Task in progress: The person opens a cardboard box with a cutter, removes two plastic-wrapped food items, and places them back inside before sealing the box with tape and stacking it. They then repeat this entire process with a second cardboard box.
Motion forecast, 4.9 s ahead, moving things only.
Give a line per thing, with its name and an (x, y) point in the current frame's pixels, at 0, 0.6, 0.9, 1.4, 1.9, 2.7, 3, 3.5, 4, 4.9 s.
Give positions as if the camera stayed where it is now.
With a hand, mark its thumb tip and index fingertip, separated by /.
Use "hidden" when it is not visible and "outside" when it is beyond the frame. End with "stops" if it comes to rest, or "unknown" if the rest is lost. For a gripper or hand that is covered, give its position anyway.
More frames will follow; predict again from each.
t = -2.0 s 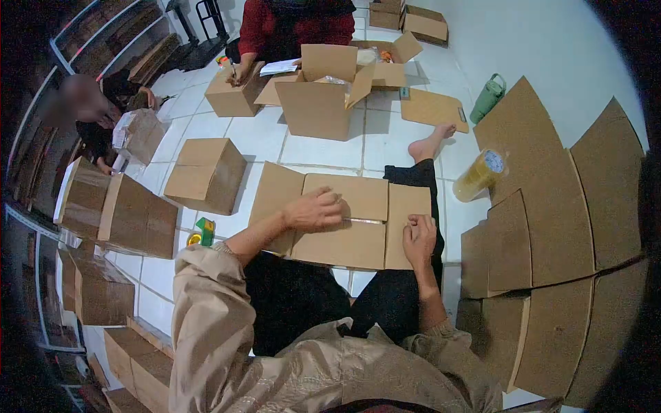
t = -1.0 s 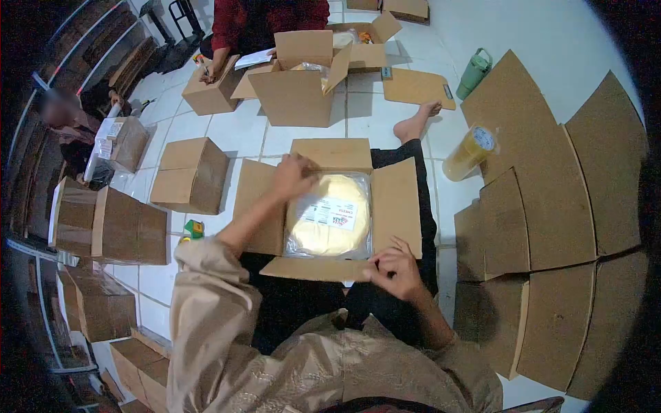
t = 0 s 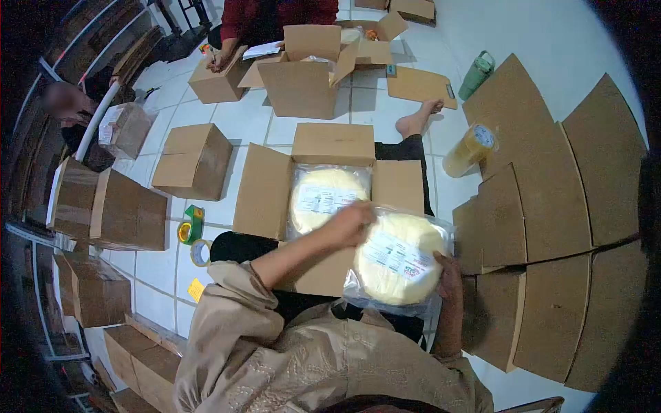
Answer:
plastic-wrapped round pizza base: (328, 200) (400, 248) (409, 264) hidden hidden hidden hidden hidden hidden hidden
plastic-wrapped round pizza base: hidden (331, 205) (332, 205) (403, 248) (406, 261) hidden hidden hidden hidden hidden
plastic-wrapped round pizza base: hidden hidden hidden (331, 206) (332, 205) (411, 266) (412, 264) hidden hidden hidden
plastic-wrapped round pizza base: hidden hidden hidden hidden hidden (333, 205) (378, 203) (396, 255) (399, 258) hidden
plastic-wrapped round pizza base: hidden hidden hidden hidden hidden hidden hidden (330, 203) (332, 194) (417, 265)
left hand: (371, 238)/(382, 226) (410, 262)/(424, 251) (359, 228)/(367, 219) (412, 258)/(422, 251) (370, 221)/(374, 210) (359, 226)/(360, 227) (383, 209)/(380, 208) (357, 229)/(361, 217) (341, 180)/(341, 181) (362, 226)/(364, 222)
right hand: (439, 253)/(432, 246) (453, 256)/(439, 248) (443, 265)/(436, 260) (459, 256)/(442, 249) (446, 267)/(438, 262) (445, 271)/(436, 268) (450, 267)/(439, 260) (446, 266)/(443, 256) (444, 269)/(446, 253) (459, 276)/(446, 269)

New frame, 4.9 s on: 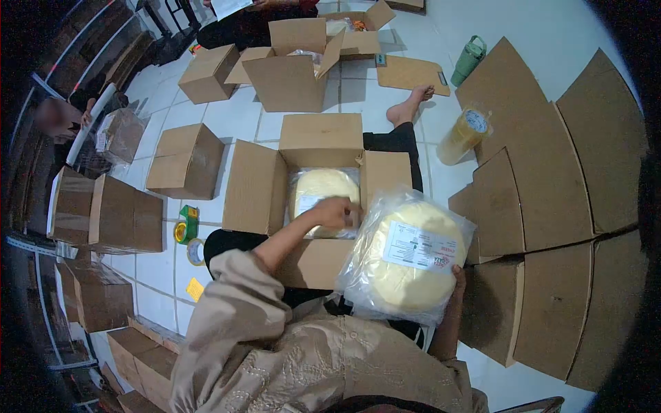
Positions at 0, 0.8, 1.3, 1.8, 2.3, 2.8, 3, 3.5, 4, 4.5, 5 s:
plastic-wrapped round pizza base: (324, 201) (404, 258) (403, 268) (402, 266) (401, 265) (401, 264) (398, 267) (420, 262) hidden hidden hidden
plastic-wrapped round pizza base: hidden (327, 202) (324, 204) (318, 206) (320, 204) (318, 206) (321, 206) (358, 233) (398, 254) hidden hidden
plastic-wrapped round pizza base: hidden hidden hidden hidden hidden hidden hidden hidden (324, 205) (391, 248) (391, 256)
left hand: (351, 218)/(354, 214) (387, 268)/(402, 258) (327, 185)/(319, 171) (313, 199)/(314, 179) (319, 197)/(318, 180) (312, 196)/(306, 180) (330, 186)/(321, 167) (322, 175)/(323, 174) (319, 181)/(318, 173) (355, 198)/(354, 196) (296, 180)/(294, 178)
right hand: (454, 267)/(441, 260) (458, 263)/(444, 255) (460, 263)/(448, 253) (461, 261)/(446, 251) (459, 262)/(445, 254) (459, 263)/(446, 251) (458, 262)/(445, 253) (448, 259)/(441, 251) (444, 259)/(443, 249) (451, 251)/(453, 236) (437, 247)/(452, 229)

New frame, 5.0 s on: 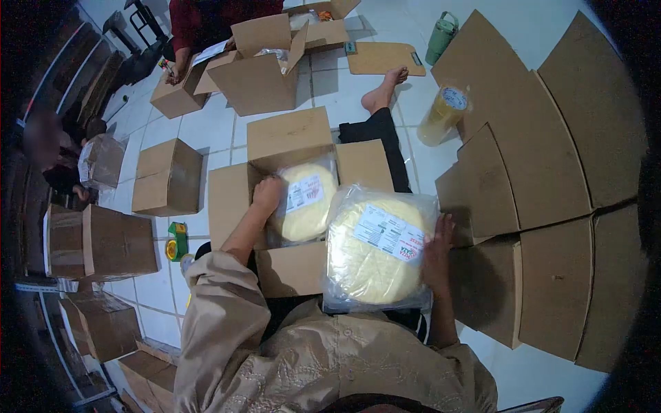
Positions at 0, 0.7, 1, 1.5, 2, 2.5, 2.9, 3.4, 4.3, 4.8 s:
plastic-wrapped round pizza base: hidden hidden hidden hidden hidden (393, 243) (377, 192) (294, 198) (297, 178) hidden
plastic-wrapped round pizza base: hidden hidden hidden (384, 248) (379, 248) (300, 199) (282, 195) hidden hidden hidden
plastic-wrapped round pizza base: hidden hidden (379, 246) (312, 203) (296, 202) hidden hidden hidden hidden hidden
plastic-wrapped round pizza base: hidden (381, 246) (305, 203) hidden hidden hidden hidden hidden hidden hidden
plastic-wrapped round pizza base: (379, 250) (298, 207) hidden hidden hidden hidden hidden hidden hidden hidden
left hand: (275, 183)/(273, 180) (276, 176)/(277, 174) (289, 174)/(283, 171) (278, 176)/(279, 173) (351, 196)/(341, 193) (261, 173)/(261, 158) (299, 223)/(296, 193) (274, 244)/(266, 230) (270, 192)/(243, 141) (259, 214)/(259, 202)
right hand: (426, 236)/(440, 214) (425, 238)/(444, 220) (417, 236)/(435, 216) (428, 233)/(446, 217) (438, 228)/(425, 220) (453, 233)/(445, 229) (451, 183)/(437, 177) (321, 215)/(318, 192) (362, 223)/(390, 196) (325, 231)/(321, 197)

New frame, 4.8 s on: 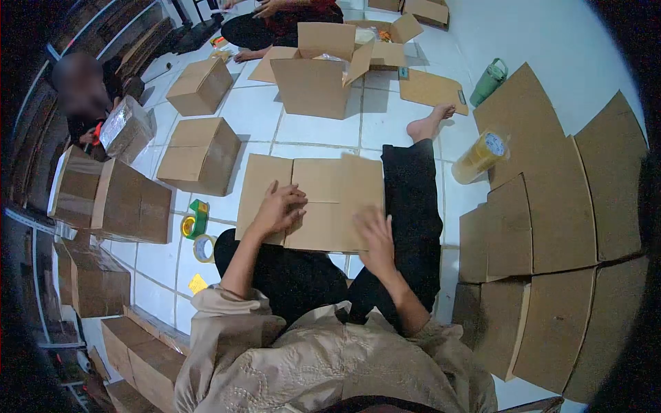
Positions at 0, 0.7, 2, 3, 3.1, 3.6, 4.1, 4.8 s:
brown cardboard box: (325, 204) (341, 189) (327, 205) (334, 204) (334, 204) (334, 204) (334, 204) (329, 206)
green and yellow tape dispenser: (194, 220) (194, 220) (211, 212) (303, 209) (306, 210) (333, 203) (336, 204) (235, 235)
left hand: (299, 212)/(302, 201) (325, 212)/(316, 190) (202, 213)/(202, 225) (297, 202)/(285, 216) (299, 204)/(286, 217) (333, 197)/(310, 205) (337, 198)/(311, 206) (238, 230)/(216, 234)
right hand: (359, 242)/(365, 210) (343, 188)/(349, 154) (320, 219)/(323, 187) (335, 196)/(327, 197) (336, 197)/(330, 200) (388, 174)/(384, 176) (380, 190)/(382, 181) (360, 198)/(361, 176)

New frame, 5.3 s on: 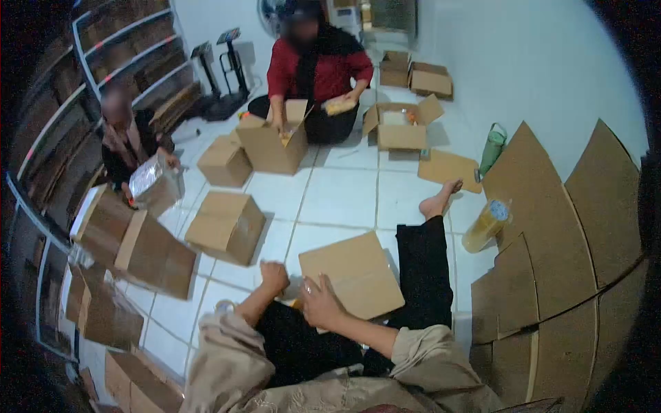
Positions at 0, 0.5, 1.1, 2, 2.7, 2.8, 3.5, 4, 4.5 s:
brown cardboard box: (351, 279) (350, 280) (350, 280) (350, 280) (350, 280) (350, 281) (287, 233) (274, 231) (272, 227)
green and yellow tape dispenser: (274, 279) (283, 263) (283, 266) (284, 265) (265, 275) (262, 275) (243, 286) (249, 291) hidden
left hand: (286, 278)/(279, 272) (291, 276)/(283, 266) (291, 277)/(285, 268) (291, 276)/(286, 271) (265, 285)/(262, 278) (261, 286)/(257, 278) (246, 288)/(242, 283) (251, 288)/(246, 283) (257, 282)/(245, 278)
right hand: (305, 310)/(307, 295) (295, 309)/(290, 297) outside (393, 409)/(342, 405) (337, 354)/(325, 307) (368, 325)/(370, 278) (297, 264)/(300, 225) (274, 263)/(284, 233) (292, 273)/(295, 247)

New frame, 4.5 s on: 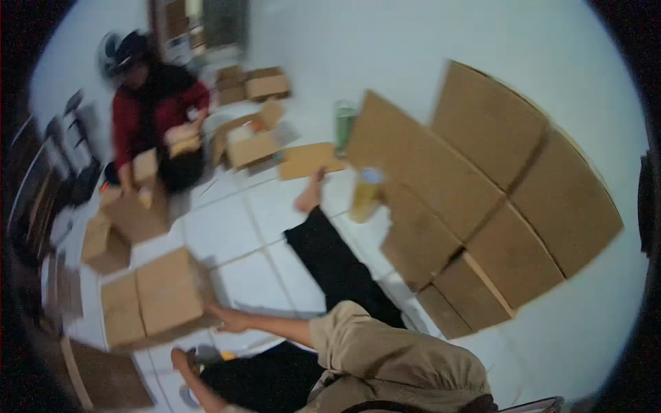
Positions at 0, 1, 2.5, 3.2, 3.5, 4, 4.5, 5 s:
brown cardboard box: (491, 124) (483, 141) (267, 256) (265, 258) (266, 263) (278, 284) (284, 284) (287, 301)
yellow-orange box cutter: (227, 355) (227, 355) (227, 355) (227, 355) (227, 355) (227, 355) (204, 371) (180, 386)
left hand: (196, 351)/(184, 354) (507, 90)/(485, 85) (246, 332)/(246, 326) (211, 396)/(212, 395) (214, 392)/(212, 391) (215, 386)/(211, 385) (216, 390)/(212, 390) (187, 389)/(191, 388)
right hand: (218, 326)/(205, 301) (471, 210)/(472, 182) (301, 237)/(298, 234) (262, 221)/(259, 210) (267, 224)/(264, 213) (285, 246)/(279, 235) (287, 244)/(283, 239) (285, 252)/(286, 253)

